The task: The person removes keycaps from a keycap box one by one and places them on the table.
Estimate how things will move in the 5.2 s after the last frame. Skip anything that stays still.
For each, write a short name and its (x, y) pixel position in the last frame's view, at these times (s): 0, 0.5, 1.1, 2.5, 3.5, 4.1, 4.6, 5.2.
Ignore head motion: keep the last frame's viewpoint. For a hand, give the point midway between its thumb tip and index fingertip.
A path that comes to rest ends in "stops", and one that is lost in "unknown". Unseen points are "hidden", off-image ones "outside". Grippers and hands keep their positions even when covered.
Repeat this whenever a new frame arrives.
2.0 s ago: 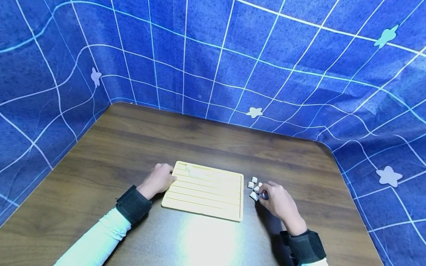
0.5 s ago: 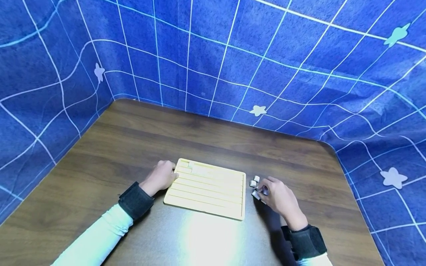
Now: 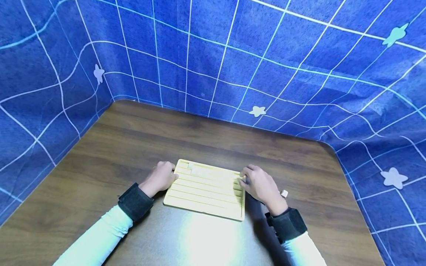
white keycap: (200, 171) (200, 171) (203, 174) (210, 174) (250, 176) (267, 178) stops
right hand: (236, 179) (209, 171) (200, 174) (205, 174) (241, 178) (259, 178) stops

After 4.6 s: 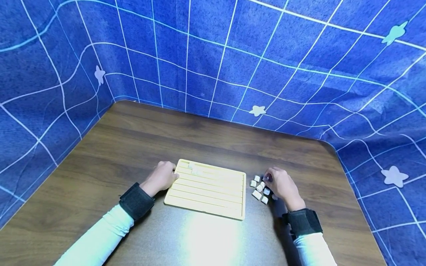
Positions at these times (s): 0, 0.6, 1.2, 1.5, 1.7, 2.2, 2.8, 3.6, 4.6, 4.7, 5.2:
white keycap: (195, 171) (195, 171) (195, 171) (195, 171) (195, 171) (195, 171) (197, 172) (199, 172) (233, 177) (238, 179) (261, 190)
right hand: (261, 179) (261, 180) (253, 177) (240, 173) (229, 172) (204, 170) (194, 173) (196, 174) (227, 179) (233, 181) (254, 191)

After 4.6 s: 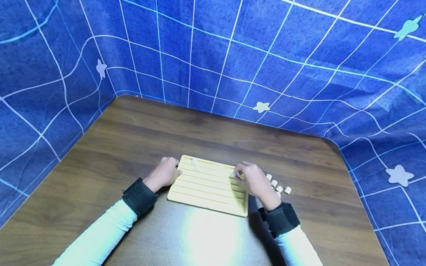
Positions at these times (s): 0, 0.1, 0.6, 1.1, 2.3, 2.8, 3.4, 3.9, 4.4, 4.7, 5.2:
white keycap: (236, 174) (241, 176) (265, 187) (275, 197) hidden hidden (275, 198) stops
right hand: (231, 176) (236, 178) (257, 188) (270, 198) (260, 189) (232, 176) (198, 170) (193, 169) stops

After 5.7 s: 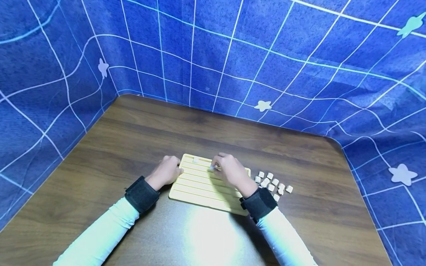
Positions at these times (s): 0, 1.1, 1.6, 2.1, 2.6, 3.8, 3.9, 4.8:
white keycap: (214, 168) (272, 183) (284, 192) (283, 198) stops
right hand: (209, 168) (265, 185) (281, 193) (280, 200) (278, 192) (217, 167) (211, 165) (188, 160)

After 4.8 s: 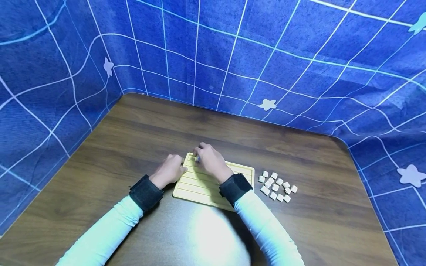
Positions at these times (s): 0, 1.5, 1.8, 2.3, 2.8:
white keycap: (198, 158) (229, 165) (244, 171) (262, 181) (261, 184)
right hand: (192, 159) (222, 166) (236, 172) (253, 181) (254, 185)

